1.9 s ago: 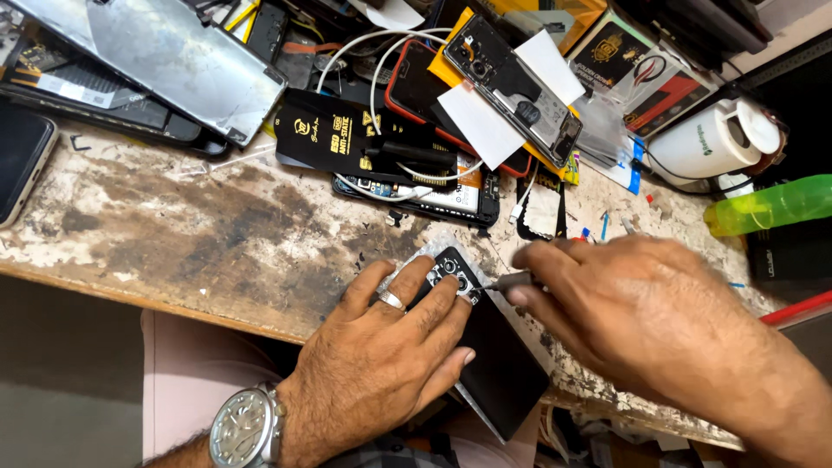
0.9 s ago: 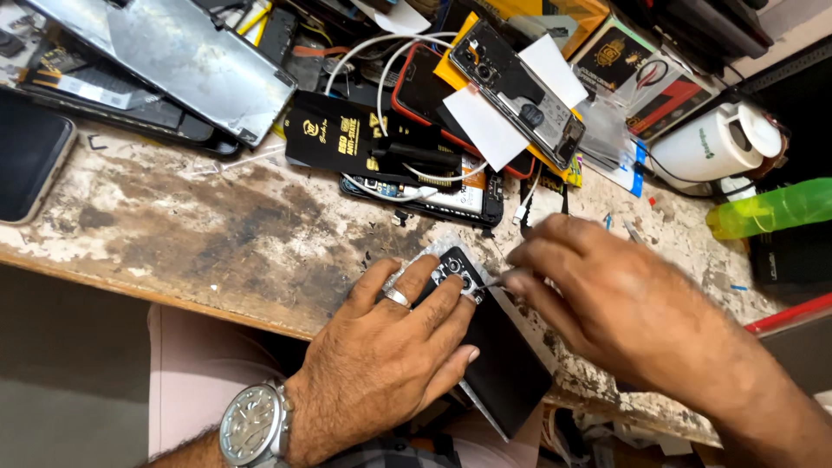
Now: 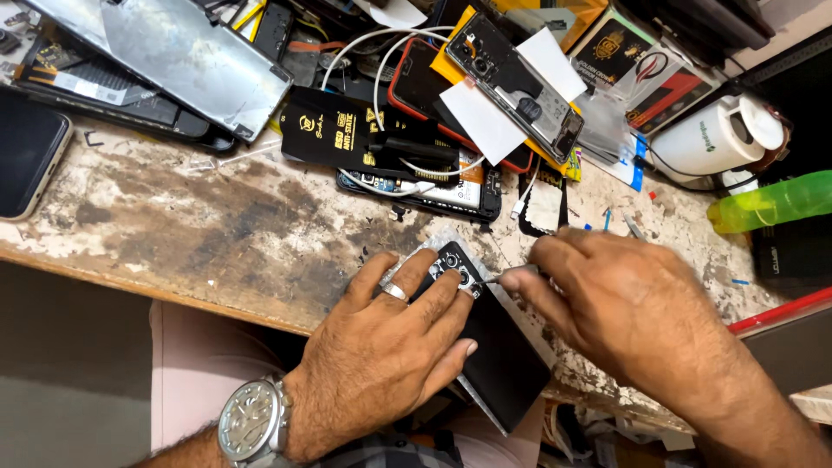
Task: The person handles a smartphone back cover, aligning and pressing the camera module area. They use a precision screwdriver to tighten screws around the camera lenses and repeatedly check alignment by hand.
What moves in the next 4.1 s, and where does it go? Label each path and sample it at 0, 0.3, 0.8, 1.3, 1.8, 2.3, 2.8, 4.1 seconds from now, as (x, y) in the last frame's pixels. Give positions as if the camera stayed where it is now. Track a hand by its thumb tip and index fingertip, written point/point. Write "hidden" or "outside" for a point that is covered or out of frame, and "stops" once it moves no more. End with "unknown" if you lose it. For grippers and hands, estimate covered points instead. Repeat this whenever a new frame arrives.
silver precision screwdriver: (517, 274) (510, 281) (513, 283) (526, 274) (534, 276) (565, 280) (566, 306) (527, 294)
right hand: (520, 290)/(545, 263) (515, 313)/(509, 276) (510, 307)/(502, 278) (508, 284)/(514, 246) (523, 288)/(527, 262) (563, 286)/(583, 268) (563, 309)/(587, 294) (535, 311)/(546, 288)

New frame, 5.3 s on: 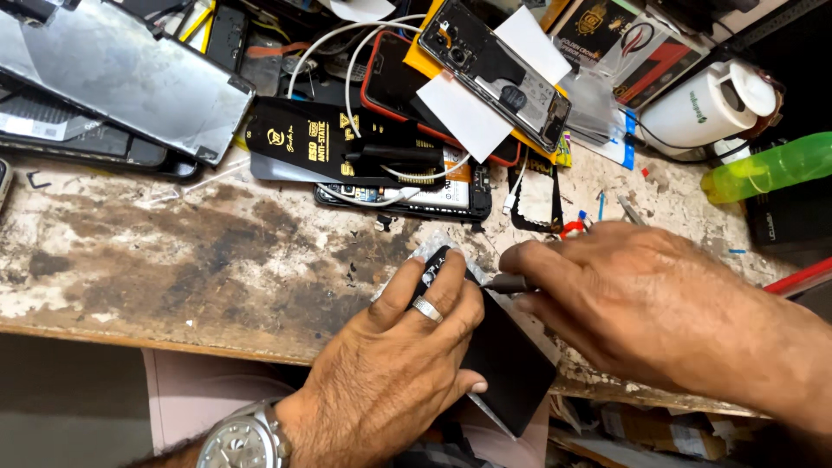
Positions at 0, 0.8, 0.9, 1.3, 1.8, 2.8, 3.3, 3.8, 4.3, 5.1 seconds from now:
silver precision screwdriver: (512, 283) (500, 283) (512, 285) (505, 283) (503, 289) (498, 279) (500, 277) (510, 278) (520, 273) (519, 248)
left hand: (482, 387)/(449, 295) (481, 391)/(446, 296) (479, 389)/(443, 296) (477, 388)/(444, 296) (479, 388)/(445, 305) (480, 389)/(447, 303) (479, 389)/(449, 298) (476, 386)/(449, 299) (477, 404)/(450, 316) (472, 376)/(439, 282)
right hand: (516, 310)/(516, 266) (530, 304)/(565, 288) (519, 308)/(528, 276) (513, 309)/(515, 280) (517, 327)/(515, 293) (521, 304)/(512, 271) (505, 305)/(493, 259) (512, 304)/(500, 272) (515, 297)/(507, 268) (520, 265)/(535, 238)

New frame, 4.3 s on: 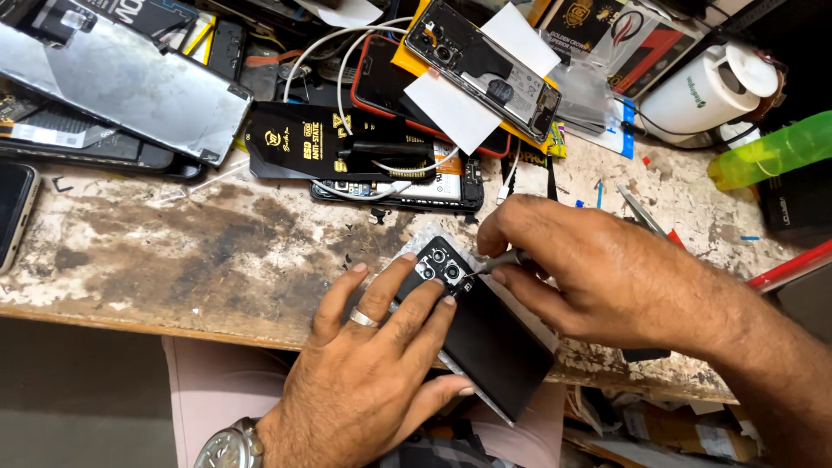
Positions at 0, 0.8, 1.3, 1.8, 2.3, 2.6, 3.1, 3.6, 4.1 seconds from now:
silver precision screwdriver: (507, 260) (505, 236) (508, 229) (522, 222) (523, 229) (522, 227) (519, 231) (510, 239) (501, 239)
left hand: (470, 387)/(442, 304) (463, 360)/(429, 271) (474, 352)/(444, 270) (475, 337)/(448, 268) (469, 325)/(426, 270) (465, 315)/(416, 243) (461, 316)/(424, 241) (461, 316)/(417, 239) (460, 322)/(415, 239)
right hand: (503, 283)/(495, 256) (508, 252)/(519, 225) (508, 248)/(515, 203) (529, 241)/(552, 214) (528, 248)/(548, 222) (526, 246)/(543, 218) (522, 247)/(539, 221) (515, 254)/(533, 226) (506, 252)/(524, 224)

